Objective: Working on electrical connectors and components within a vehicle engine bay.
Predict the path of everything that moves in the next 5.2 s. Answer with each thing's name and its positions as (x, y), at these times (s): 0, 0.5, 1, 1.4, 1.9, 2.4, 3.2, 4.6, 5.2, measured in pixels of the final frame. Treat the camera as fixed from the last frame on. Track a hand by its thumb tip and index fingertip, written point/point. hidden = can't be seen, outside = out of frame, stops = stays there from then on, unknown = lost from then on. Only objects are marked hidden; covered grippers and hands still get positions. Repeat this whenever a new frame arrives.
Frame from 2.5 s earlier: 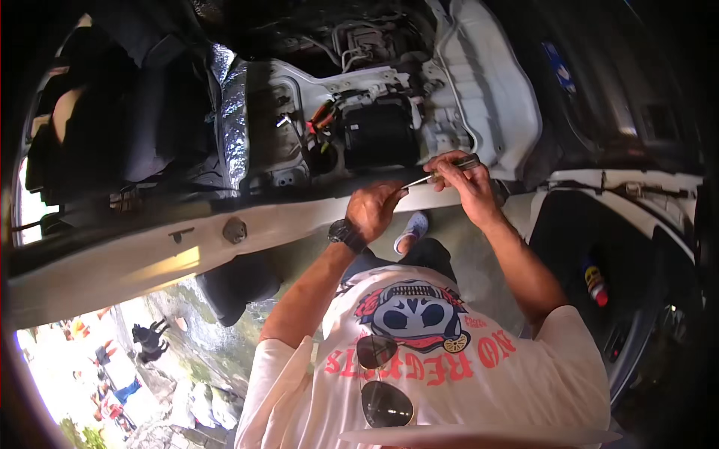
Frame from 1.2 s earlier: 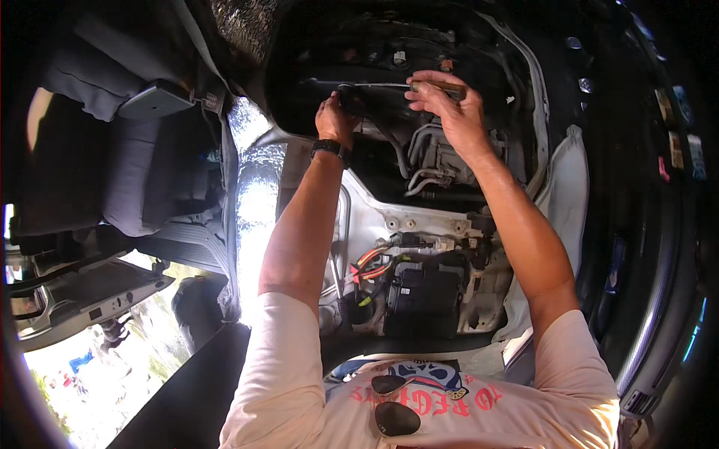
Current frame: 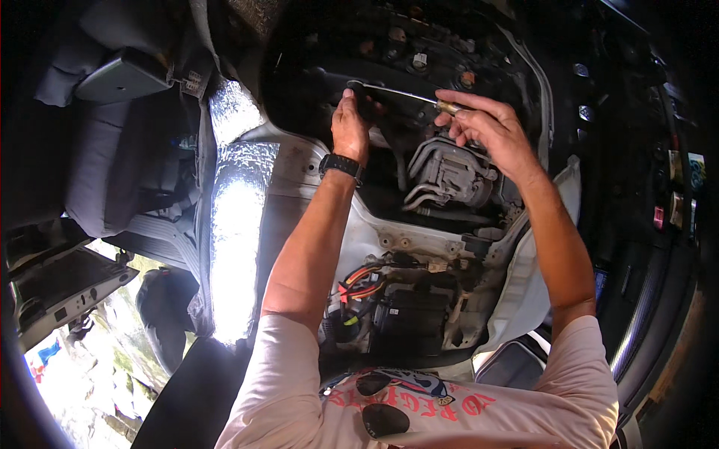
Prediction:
long screwdriver with amber handle: (420, 99) (415, 98) (420, 96) (417, 101) (405, 93) (390, 76) hidden hidden hidden
left hand: (344, 90)/(366, 93) (344, 84)/(372, 97) (349, 86)/(378, 101) (341, 95)/(366, 102) (353, 85)/(346, 93) (346, 94)/(366, 95) (352, 112)/(344, 106) (344, 285)/(332, 274) (348, 281)/(341, 276)
right hand: (464, 109)/(443, 93) (442, 115)/(426, 96) (456, 119)/(431, 98) (440, 116)/(427, 108) (423, 114)/(423, 111) (382, 93)/(380, 96) (425, 249)/(428, 242) (360, 258)/(359, 254) (355, 266)/(348, 261)

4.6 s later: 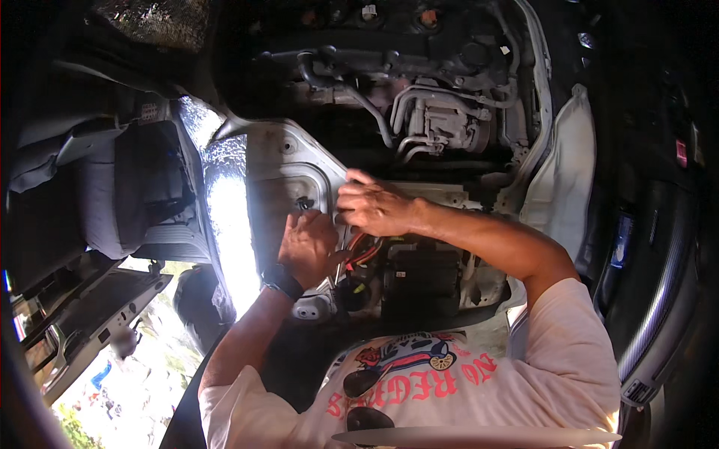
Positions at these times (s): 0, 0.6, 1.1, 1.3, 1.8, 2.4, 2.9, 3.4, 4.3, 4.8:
left hand: (345, 254)/(331, 245) (344, 250)/(336, 246) (293, 74)/(294, 78) (296, 63)/(309, 70) (296, 56)/(307, 66) (304, 52)/(315, 64) (305, 53)/(317, 62) (306, 59)/(323, 62) (312, 66)/(325, 61) (309, 69)/(321, 67)
right hand: (357, 224)/(355, 221) (353, 233)/(346, 229) (353, 171)/(345, 147) (347, 86)/(346, 68) (310, 69)/(317, 75) (316, 72)/(327, 77) (316, 73)/(328, 77) stops

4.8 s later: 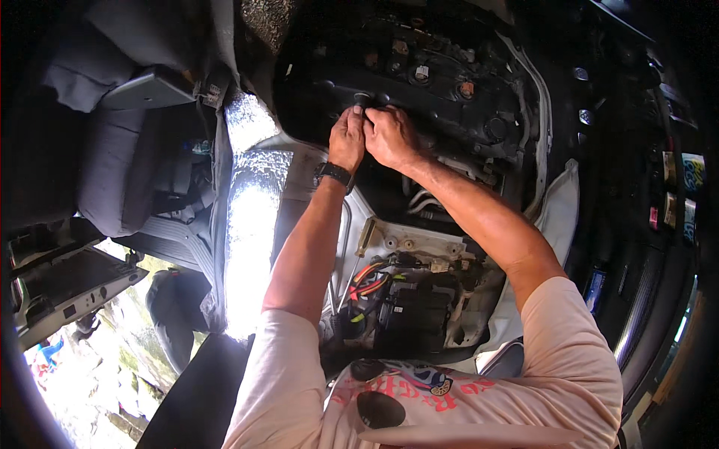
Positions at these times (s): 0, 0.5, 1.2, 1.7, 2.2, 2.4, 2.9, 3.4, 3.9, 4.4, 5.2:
left hand: (356, 107)/(362, 108) (360, 93)/(368, 108) (363, 101)/(367, 109) (358, 103)/(363, 112) (362, 106)/(364, 114) (356, 102)/(368, 109) (359, 89)/(364, 100) (359, 95)/(363, 102) (365, 99)/(369, 109) (357, 103)/(361, 111) (357, 138)/(345, 129)
right hand: (362, 118)/(367, 120) (367, 121)/(371, 121) (373, 127)/(372, 123) (368, 124)/(368, 123) (372, 123)/(374, 123) (367, 122)/(370, 117) (363, 110)/(368, 114) (363, 115)/(369, 119) (367, 116)/(372, 117) (360, 118)/(364, 117) (437, 100)/(436, 90)

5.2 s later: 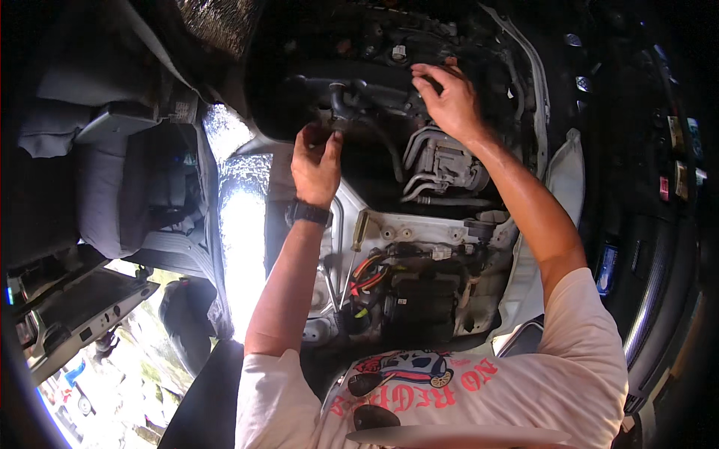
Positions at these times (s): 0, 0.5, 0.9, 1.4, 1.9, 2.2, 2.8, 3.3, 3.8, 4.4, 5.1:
long screwdriver with amber handle: (355, 251) (355, 251) (355, 251) (355, 251) (355, 251) (355, 251) (355, 251) (355, 251) (355, 251) (355, 251) (382, 269)
left hand: (333, 132)/(320, 124) (317, 85)/(340, 90) (324, 88)/(344, 97) (324, 106)/(334, 107) (330, 87)/(327, 98) (324, 123)/(325, 118) (268, 200)/(241, 169) (272, 197)/(242, 167) (270, 198)/(242, 167) (271, 196)/(242, 166) (291, 178)/(271, 154)
right hand: (412, 80)/(409, 70) (339, 84)/(335, 68) (336, 76)/(335, 65) (339, 77)/(335, 68) (348, 111)/(349, 98) (343, 107)/(343, 104) (314, 100)/(316, 108) (318, 99)/(329, 107) (320, 92)/(329, 106) (339, 267)/(334, 253) (401, 259)/(397, 255)

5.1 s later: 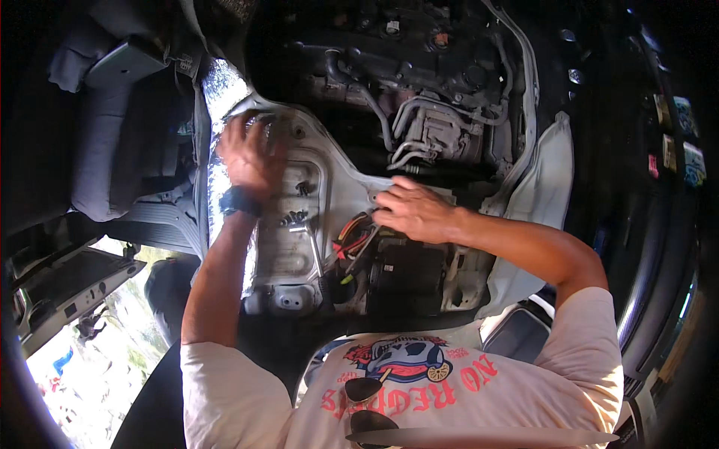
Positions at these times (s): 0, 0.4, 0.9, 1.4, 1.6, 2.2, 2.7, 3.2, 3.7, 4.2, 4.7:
long screwdriver with amber handle: (373, 232) (403, 65) (386, 61) (387, 50) (395, 52) (382, 50) (373, 42) (366, 34) (379, 47) (349, 35) (347, 28)
left hand: (289, 135)/(271, 110) (342, 58)/(333, 66) (348, 54)/(348, 66) (344, 58)/(343, 69) (340, 53)/(346, 63) (327, 53)/(351, 57) (347, 50)/(358, 64) (353, 51)/(360, 64) (328, 48)/(351, 60) stops
right hand: (393, 221)/(389, 217) (432, 87)/(407, 62) (412, 79)/(388, 57) (413, 58)/(388, 45) (421, 62)/(394, 47) (412, 62)/(379, 44) (391, 44)/(376, 38) (390, 29)/(370, 27) (400, 57)/(378, 38) (352, 38)/(360, 31) (351, 35)/(357, 29)

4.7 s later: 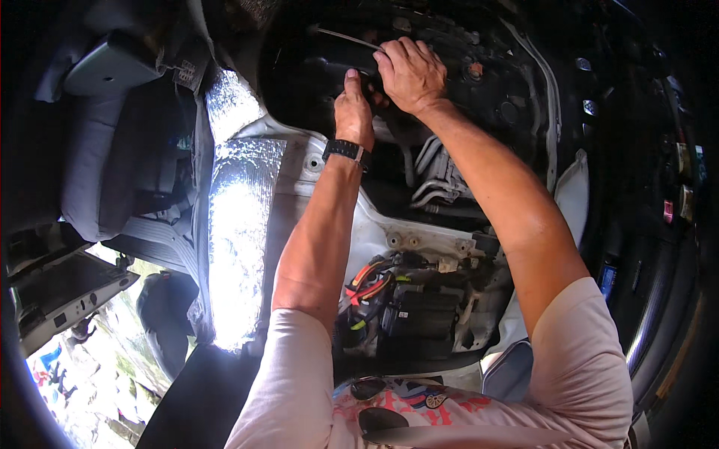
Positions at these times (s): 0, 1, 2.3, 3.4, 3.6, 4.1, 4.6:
long screwdriver with amber handle: (374, 47) (373, 47) (456, 132) (361, 242) (377, 243) (378, 252) (372, 255)
left hand: (347, 67)/(372, 83) (348, 74)/(369, 79) (369, 80)/(350, 91) (304, 264)/(299, 253) (322, 231)/(320, 211) (348, 258)/(350, 232) (357, 274)/(352, 259)
right hand: (379, 56)/(386, 49) (382, 56)/(388, 50) (451, 168)/(448, 162) (374, 244)/(365, 236) (389, 252)/(381, 241) (397, 253)/(383, 247) (385, 251)/(378, 246)

